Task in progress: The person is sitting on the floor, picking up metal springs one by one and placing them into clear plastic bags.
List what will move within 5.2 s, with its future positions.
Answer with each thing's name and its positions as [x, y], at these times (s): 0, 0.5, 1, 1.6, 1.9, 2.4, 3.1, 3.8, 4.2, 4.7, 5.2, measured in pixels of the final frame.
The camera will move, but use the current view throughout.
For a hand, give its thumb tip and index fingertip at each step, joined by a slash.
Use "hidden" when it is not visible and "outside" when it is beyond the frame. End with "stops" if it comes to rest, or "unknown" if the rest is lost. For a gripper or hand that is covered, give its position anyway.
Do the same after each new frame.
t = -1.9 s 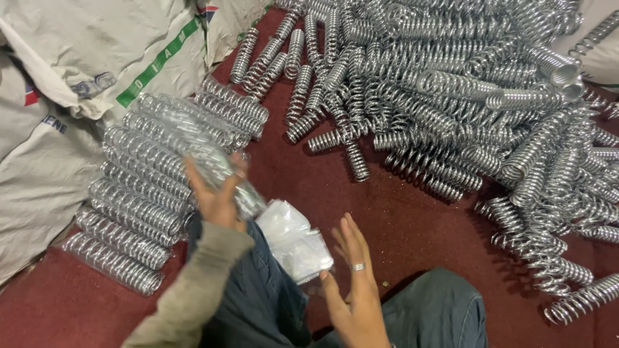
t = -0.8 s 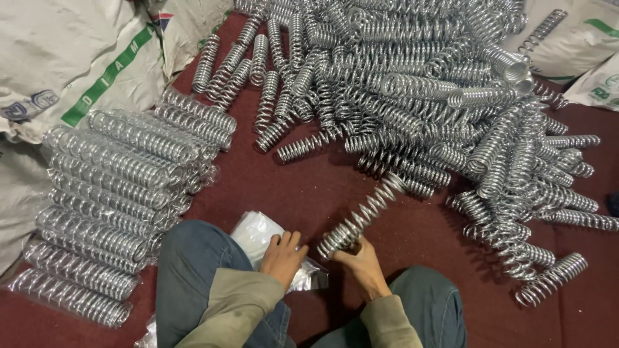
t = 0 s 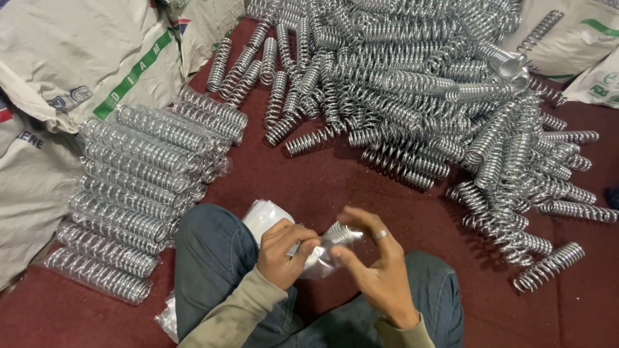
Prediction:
silver metal coil spring: [340, 234] [340, 234] [340, 234] [340, 234] [340, 234] [353, 233] [351, 241] [359, 227] [353, 275] [351, 288] [183, 135]
clear plastic bag: [324, 253] [346, 308] [342, 306] [356, 291] [377, 291] [390, 292] [375, 224] [362, 220] [352, 275] [350, 288] [183, 135]
left hand: [316, 244]/[316, 243] [358, 276]/[357, 272] [347, 281]/[351, 276] [340, 232]/[346, 240] [346, 231]/[346, 231] [341, 225]/[342, 233] [331, 230]/[325, 238] [352, 259]/[343, 234] [359, 295]/[350, 259] [372, 303]/[377, 291] [218, 171]/[225, 149]
right hand: [332, 247]/[343, 210] [370, 260]/[371, 278] [383, 248]/[374, 272] [370, 243]/[368, 246] [378, 237]/[373, 240] [370, 229]/[367, 230] [347, 231]/[348, 228] [341, 269]/[348, 246] [361, 262]/[354, 258] [373, 290]/[357, 255] [366, 284]/[367, 267]

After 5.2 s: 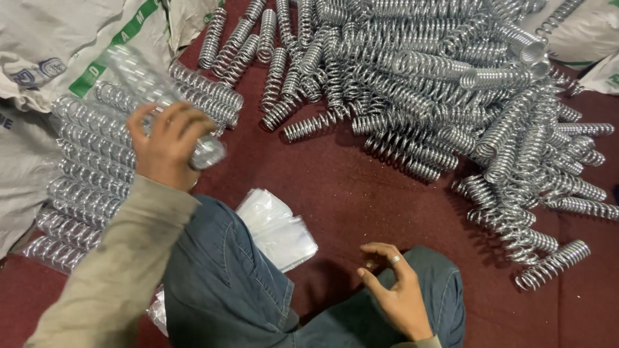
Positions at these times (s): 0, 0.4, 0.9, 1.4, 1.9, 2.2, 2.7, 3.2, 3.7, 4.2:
silver metal coil spring: [164, 106] [120, 109] [108, 108] [115, 116] stops
silver metal coil spring: [420, 151] [420, 151] [407, 146] [388, 162] [377, 222] [348, 239] [343, 223] [346, 247] stops
clear plastic bag: [164, 106] [120, 108] [109, 108] [115, 116] stops
clear plastic bag: hidden hidden hidden hidden hidden [276, 219] [277, 215] [318, 286] [322, 324] [311, 323]
left hand: [207, 148]/[214, 124] [181, 134]/[166, 118] [175, 134]/[156, 119] [260, 228]/[256, 209] [271, 231]/[268, 224] [259, 207]/[262, 202] [258, 212]/[260, 213] [319, 267]/[324, 264] [296, 289]/[321, 306] [307, 258]/[321, 294]
right hand: [361, 268]/[362, 251] [379, 200]/[384, 188] [401, 172]/[426, 147] [397, 189]/[417, 167] [343, 232]/[362, 210] [328, 248]/[334, 226] [326, 244]/[353, 209] [362, 259]/[359, 257] [375, 283]/[363, 293] [347, 291]/[346, 299]

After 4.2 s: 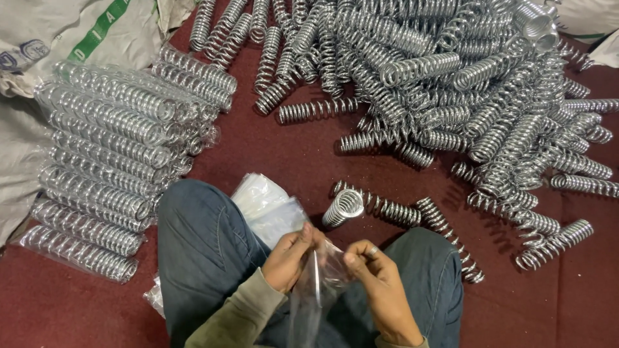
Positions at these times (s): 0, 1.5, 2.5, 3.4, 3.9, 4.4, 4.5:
silver metal coil spring: [343, 208] [342, 209] [330, 250] [82, 90] [101, 102] stops
silver metal coil spring: [379, 206] [379, 206] [379, 206] [375, 204] [352, 209] [346, 221] [346, 221]
clear plastic bag: [314, 290] [343, 205] [330, 250] [81, 90] [101, 102] stops
clear plastic bag: hidden hidden hidden hidden [284, 208] [298, 186] [315, 209]
left hand: [308, 223]/[323, 257] [339, 231]/[337, 202] [357, 271]/[358, 258] [168, 109]/[155, 100] [286, 210]/[277, 197] [284, 171]/[296, 162] [293, 193]/[320, 187]
right hand: [348, 254]/[346, 262] [346, 239]/[344, 224] [354, 258]/[338, 224] [355, 216]/[373, 190] [342, 214]/[347, 211] [333, 210]/[374, 175] [326, 222]/[348, 184]

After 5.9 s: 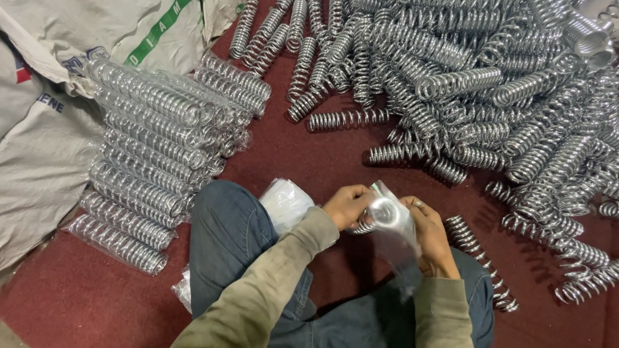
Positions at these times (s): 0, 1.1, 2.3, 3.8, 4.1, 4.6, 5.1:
silver metal coil spring: [373, 217] [373, 215] [343, 268] [172, 189] stops
silver metal coil spring: [482, 263] [482, 263] [482, 263] [390, 217] [407, 230] stops
clear plastic bag: [395, 237] [375, 211] [342, 268] [172, 189] stops
clear plastic bag: hidden hidden hidden [299, 212] [334, 208] [362, 313] [351, 318]
left hand: [374, 198]/[376, 204] [363, 242]/[360, 212] [296, 288]/[314, 272] [297, 202]/[297, 203] [331, 195]/[335, 197] [359, 268]/[380, 277] [350, 247]/[360, 278]
right hand: [403, 205]/[394, 210] [363, 248]/[364, 226] [352, 299]/[337, 269] [363, 220]/[385, 199] [356, 216]/[386, 181] [407, 278]/[397, 282] [385, 277]/[387, 286]

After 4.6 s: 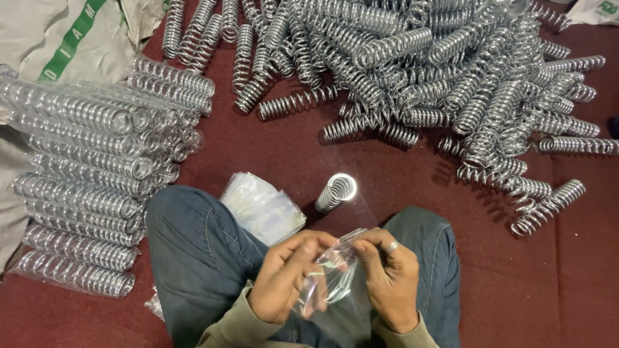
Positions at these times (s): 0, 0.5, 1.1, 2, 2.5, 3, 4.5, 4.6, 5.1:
silver metal coil spring: [336, 193] [336, 193] [339, 201] [333, 177] [335, 246] [357, 269] [84, 176] stops
silver metal coil spring: [354, 127] [354, 127] [354, 127] [354, 127] [354, 127] [354, 127] [343, 189] [339, 189] [339, 186]
clear plastic bag: [334, 285] [326, 292] [381, 245] [335, 176] [340, 244] [359, 268] [84, 176] stops
clear plastic bag: hidden hidden hidden hidden hidden hidden [275, 209] [273, 205] [309, 225]
left hand: [314, 242]/[337, 246] [306, 224]/[322, 252] [325, 192]/[326, 199] [335, 224]/[317, 199] [353, 245]/[360, 229] [336, 276]/[323, 261] [277, 210]/[267, 196] [261, 202]/[260, 201] [306, 196]/[313, 184]
right hand: [359, 240]/[352, 247] [343, 245]/[347, 253] [343, 199]/[337, 199] [322, 242]/[340, 201] [332, 253]/[328, 245] [386, 284]/[356, 261] [339, 201]/[354, 191] [331, 200]/[346, 196] [327, 194]/[329, 189]

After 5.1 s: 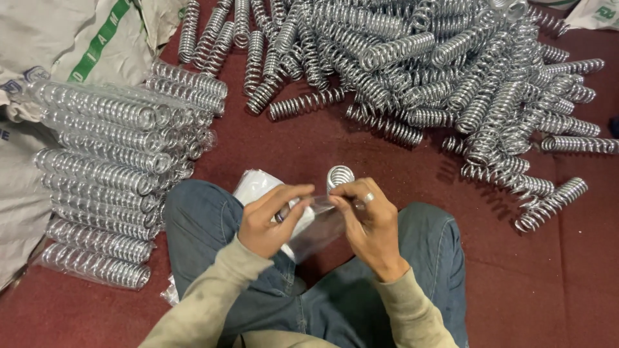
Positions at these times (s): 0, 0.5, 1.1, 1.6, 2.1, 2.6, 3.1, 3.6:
silver metal coil spring: [339, 184] [339, 184] [346, 191] [346, 198] [345, 179] [337, 250] [304, 259] [49, 181]
clear plastic bag: [311, 227] [333, 300] [338, 265] [351, 208] [345, 179] [341, 254] [313, 258] [54, 180]
left hand: [309, 199]/[315, 187] [346, 262]/[350, 259] [338, 177]/[342, 185] [323, 208]/[327, 195] [350, 217]/[330, 200] [354, 248]/[357, 241] [330, 299]/[292, 256] [104, 174]/[46, 200]
right hand: [329, 197]/[330, 192] [366, 232]/[365, 243] [362, 181]/[356, 186] [345, 209]/[356, 197] [333, 240]/[352, 196] [332, 260]/[326, 251] [340, 279]/[315, 252] [252, 302]/[245, 262]

